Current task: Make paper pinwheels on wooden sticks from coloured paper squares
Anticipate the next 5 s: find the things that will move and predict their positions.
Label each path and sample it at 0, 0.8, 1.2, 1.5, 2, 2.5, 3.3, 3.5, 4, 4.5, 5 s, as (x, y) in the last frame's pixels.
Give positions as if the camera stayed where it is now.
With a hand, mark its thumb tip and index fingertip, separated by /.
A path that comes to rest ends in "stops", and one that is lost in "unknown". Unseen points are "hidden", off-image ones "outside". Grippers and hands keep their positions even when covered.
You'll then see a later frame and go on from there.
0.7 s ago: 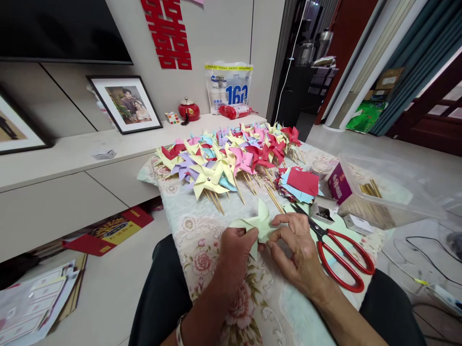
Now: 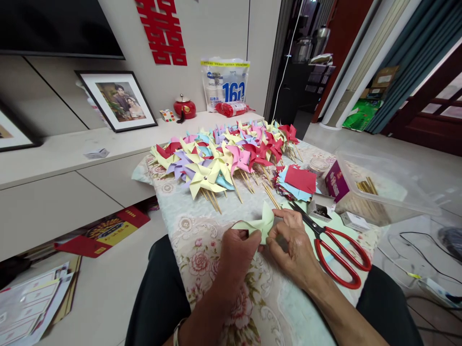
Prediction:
pale green paper pinwheel: (261, 227) (262, 227) (262, 227) (255, 227) (255, 223) (258, 225) (257, 224) (258, 224) (255, 209) (258, 210) (261, 207)
small metal thumbtack: hidden hidden hidden hidden hidden hidden hidden hidden hidden (272, 212) (263, 215)
left hand: (263, 236)/(264, 239) (264, 235)/(262, 240) (261, 236)/(260, 242) (255, 230)/(258, 237) (257, 225)/(258, 228) (259, 228)/(259, 242) (259, 227)/(259, 233) (258, 227)/(259, 231) (258, 210)/(259, 214) (260, 212)/(263, 213) (265, 213)/(266, 209)
right hand: (272, 235)/(271, 244) (271, 237)/(271, 246) (270, 237)/(270, 247) (293, 227)/(291, 226) (354, 208)/(348, 210) (325, 211)/(320, 214) (328, 207)/(327, 213) (320, 206)/(319, 212) (280, 206)/(279, 213) (273, 208)/(273, 215) (266, 211)/(265, 224)

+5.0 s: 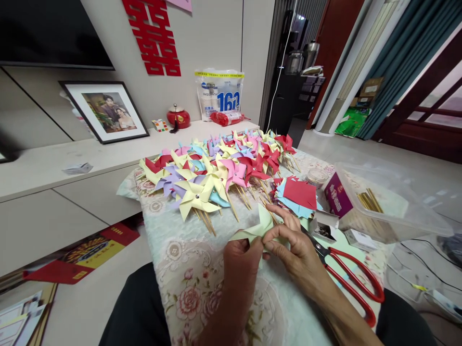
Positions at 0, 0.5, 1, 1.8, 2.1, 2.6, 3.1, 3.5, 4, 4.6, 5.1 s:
right hand: (266, 237)/(265, 252) (266, 236)/(266, 248) (267, 236)/(267, 250) (266, 237)/(266, 211) (266, 237)/(270, 209) (268, 236)/(270, 210) (269, 236)/(270, 212) (269, 237)/(269, 213) (269, 237)/(268, 215) (268, 237)/(267, 216) (268, 237)/(266, 218)

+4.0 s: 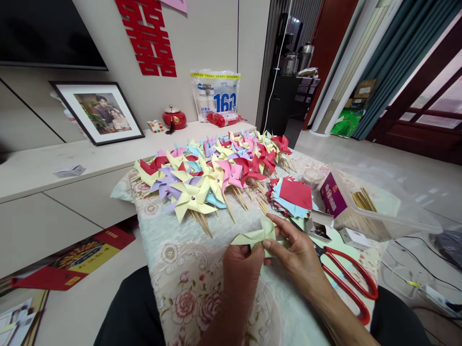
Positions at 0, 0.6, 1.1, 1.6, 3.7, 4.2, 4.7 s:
pale green paper pinwheel: (263, 236) (263, 236) (263, 236) (264, 238) (268, 244) (253, 236) (249, 234)
left hand: (269, 243)/(267, 229) (269, 243)/(269, 229) (268, 244)/(267, 231) (265, 242)/(264, 239) (268, 246)/(264, 249) (255, 236)/(255, 235) (251, 234)/(249, 226)
right hand: (265, 237)/(264, 215) (264, 238)/(263, 216) (264, 237)/(262, 218) (263, 239)/(260, 223) (337, 175)/(336, 176) (317, 203)/(323, 215) (264, 276)/(264, 269)

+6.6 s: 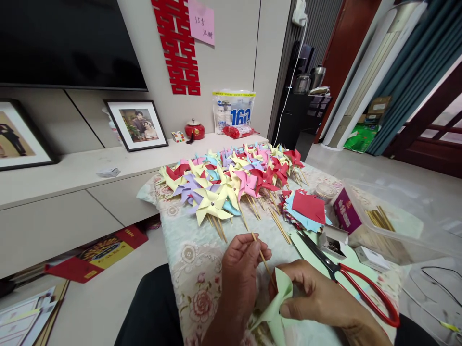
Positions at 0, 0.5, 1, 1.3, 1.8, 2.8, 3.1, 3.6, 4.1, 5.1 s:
pale green paper pinwheel: (277, 308) (302, 301) (283, 273) (281, 271) (283, 273) (284, 273) stops
wooden stick: (263, 258) (261, 269) (267, 256) (271, 255) (277, 255) (280, 258) stops
left hand: (261, 239)/(258, 240) (266, 244)/(264, 245) (269, 248)/(269, 248) (274, 249)/(271, 251) (280, 254)/(277, 257) (279, 257)/(277, 260) (278, 256)/(278, 262) (277, 259)/(278, 261) (276, 259)/(280, 264) (275, 260)/(282, 266)
right hand: (279, 317)/(278, 312) (304, 295)/(306, 299) (288, 267)/(288, 271) (289, 265)/(281, 267) (294, 260)/(283, 263) (290, 262)/(285, 264) (290, 262)/(284, 263) (289, 260)/(284, 265) (287, 258)/(284, 263) (290, 258)/(282, 258)

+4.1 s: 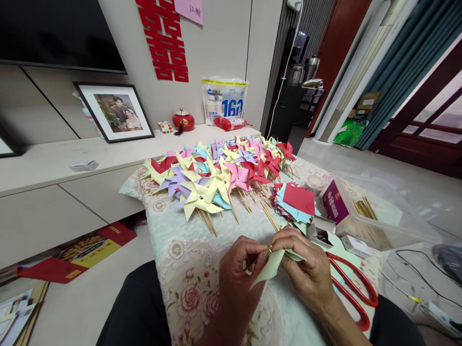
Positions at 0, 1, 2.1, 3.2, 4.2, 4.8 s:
pale green paper pinwheel: (274, 264) (276, 264) (272, 245) (263, 231) (261, 232) (274, 239)
left hand: (266, 252)/(270, 257) (265, 253)/(272, 259) (279, 258)/(266, 260) (268, 231)/(265, 237) (267, 233)/(266, 239) (288, 241)/(282, 241)
right hand: (277, 250)/(273, 256) (280, 250)/(272, 251) (273, 245)/(272, 248) (284, 234)/(277, 221) (274, 242)/(267, 228) (283, 248)/(271, 230)

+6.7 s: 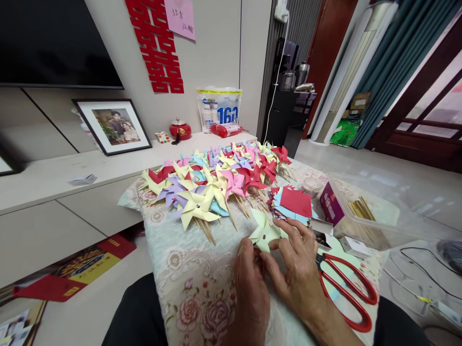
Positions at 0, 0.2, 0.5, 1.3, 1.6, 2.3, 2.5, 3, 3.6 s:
pale green paper pinwheel: (264, 235) (258, 233) (241, 228) (261, 206) (292, 144) (280, 157) (279, 158) (281, 154) (279, 159)
wooden stick: hidden hidden (250, 266) (267, 236) (289, 169) hidden hidden hidden hidden
small metal thumbtack: (264, 236) (258, 233) (241, 228) (261, 206) (292, 144) (280, 157) (279, 158) (281, 154) (279, 159)
right hand: (271, 249)/(270, 251) (272, 252)/(271, 247) (254, 260)/(260, 273) (270, 251)/(272, 256) (291, 180)/(289, 183) (279, 176)/(281, 173) (279, 178)/(280, 175) (279, 174)/(280, 172) (280, 178)/(281, 176)

